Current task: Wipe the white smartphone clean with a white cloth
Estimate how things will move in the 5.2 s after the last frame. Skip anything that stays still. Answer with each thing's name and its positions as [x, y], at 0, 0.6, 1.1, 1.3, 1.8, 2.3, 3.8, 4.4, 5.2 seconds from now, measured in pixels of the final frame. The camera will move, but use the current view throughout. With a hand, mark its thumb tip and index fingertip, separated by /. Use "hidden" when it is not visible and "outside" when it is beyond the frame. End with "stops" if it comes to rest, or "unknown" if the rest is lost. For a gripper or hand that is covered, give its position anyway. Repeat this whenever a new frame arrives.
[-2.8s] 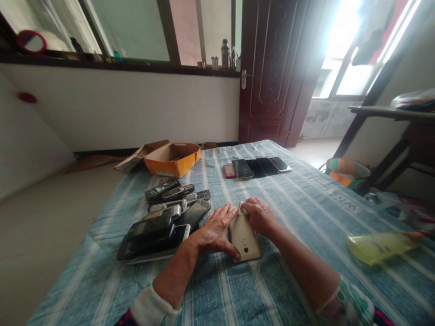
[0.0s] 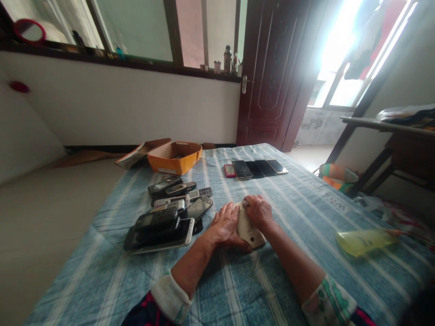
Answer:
small white cloth: [245, 203] [248, 206] [246, 203] [249, 206] [251, 206] [253, 210] [252, 204] [250, 205] [248, 211]
left hand: [249, 251]/[240, 206] [250, 250]/[240, 206] [251, 251]/[240, 206] [251, 252]/[240, 206] [251, 251]/[240, 207] [252, 250]/[240, 208] [251, 251]/[240, 208] [250, 233]/[242, 209] [244, 208]/[245, 207]
right hand: [249, 203]/[244, 205] [250, 207]/[247, 208] [248, 204]/[245, 204] [252, 209]/[249, 211] [253, 209]/[250, 212] [255, 213]/[253, 217] [254, 207]/[249, 203] [249, 205]/[247, 205] [250, 217]/[242, 209]

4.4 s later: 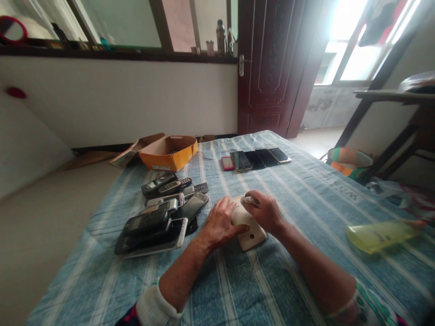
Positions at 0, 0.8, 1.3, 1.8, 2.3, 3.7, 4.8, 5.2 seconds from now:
small white cloth: [247, 201] [244, 209] [244, 209] [245, 212] [245, 213] [248, 211] [251, 197] [243, 193]
left hand: [248, 231]/[239, 204] [239, 206]/[241, 203] [237, 208]/[240, 205] [239, 204]/[241, 206] [243, 205]/[239, 207] [240, 205]/[242, 213] [249, 255]/[242, 202] [248, 258]/[245, 208]
right hand: [246, 202]/[245, 201] [246, 216]/[237, 207] [247, 215]/[239, 203] [244, 217]/[237, 201] [244, 218]/[242, 211] [244, 212]/[246, 209] [249, 191]/[250, 200] [242, 192]/[244, 196]

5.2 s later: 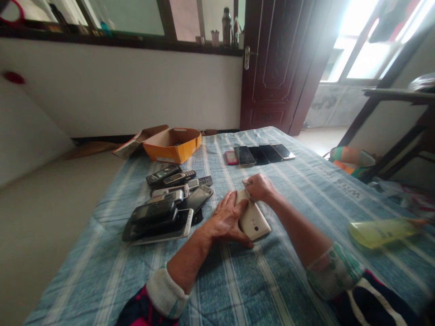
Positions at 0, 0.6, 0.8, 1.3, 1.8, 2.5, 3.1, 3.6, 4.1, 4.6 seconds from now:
white-gold smartphone: [251, 216] [252, 216] [252, 216] [252, 216] [252, 215] [253, 211] [252, 206] [252, 205] [254, 207] [255, 210]
small white cloth: [247, 187] [259, 199] [261, 202] [254, 201] [261, 206] [263, 217] [256, 217] [251, 219] [252, 223] [254, 229]
left hand: [251, 249]/[248, 201] [253, 248]/[249, 203] [253, 248]/[249, 204] [254, 246]/[249, 201] [254, 247]/[248, 200] [259, 244]/[248, 199] [259, 240]/[248, 197] [260, 239]/[249, 197] [255, 238]/[246, 195] [240, 220]/[246, 196]
right hand: [246, 186]/[247, 190] [256, 197]/[258, 200] [257, 199]/[258, 202] [252, 197]/[253, 202] [259, 203]/[263, 210] [270, 216]/[265, 222] [259, 221]/[259, 225] [255, 227]/[254, 231] [256, 228]/[252, 232] [259, 238]/[251, 241]

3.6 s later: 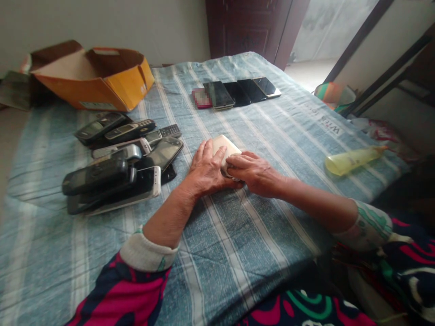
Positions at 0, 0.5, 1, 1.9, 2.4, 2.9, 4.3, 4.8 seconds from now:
small white cloth: [228, 169] [229, 173] [232, 179] [226, 178] [220, 172] [214, 165] [217, 167] [231, 183]
left hand: [239, 187]/[224, 147] [233, 187]/[220, 146] [216, 172]/[220, 147] [215, 163]/[218, 150] [209, 158]/[217, 149] [207, 156]/[215, 150] [200, 149]/[205, 140] [214, 159]/[213, 145]
right hand: [233, 177]/[232, 181] [233, 178]/[230, 182] [238, 187]/[230, 190] [231, 190]/[228, 194] [223, 181]/[221, 184] [215, 170]/[211, 172] [223, 178]/[216, 176] [245, 193]/[229, 192]

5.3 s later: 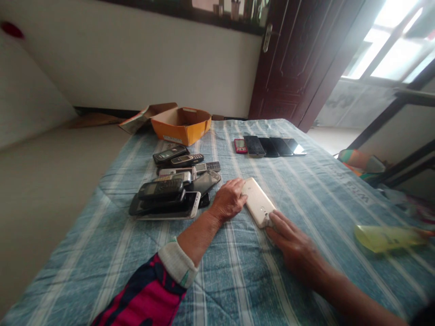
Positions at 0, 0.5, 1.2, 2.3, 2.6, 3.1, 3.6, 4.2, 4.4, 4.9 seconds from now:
small white cloth: [268, 221] [267, 219] [265, 220] [265, 215] [261, 214] [246, 194] [242, 190] [249, 182] [248, 181] [229, 182]
left hand: [245, 197]/[247, 183] [246, 197]/[248, 185] [251, 202]/[249, 185] [252, 202]/[248, 186] [251, 202]/[247, 185] [238, 188]/[244, 181] [236, 185]/[243, 179] [250, 196]/[247, 195] [268, 215]/[261, 206] [273, 229]/[264, 213]
right hand: [281, 237]/[265, 230] [281, 234]/[265, 229] [276, 234]/[261, 230] [275, 224]/[261, 217] [271, 221]/[258, 215] [249, 204]/[244, 204] [245, 199]/[241, 199] [254, 178]/[251, 182] [252, 176]/[249, 177] [232, 180]/[230, 182]

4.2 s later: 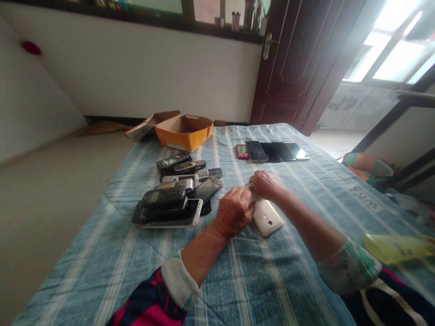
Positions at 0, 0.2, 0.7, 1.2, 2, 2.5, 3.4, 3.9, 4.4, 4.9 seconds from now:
small white cloth: [252, 187] [251, 187] [232, 188] [232, 188] [232, 188] [237, 185] [247, 181] [247, 182] [244, 184] [257, 181]
left hand: [253, 203]/[250, 201] [272, 222]/[264, 213] [277, 237]/[268, 220] stops
right hand: [257, 184]/[254, 187] [255, 181]/[252, 183] [234, 186]/[233, 188] stops

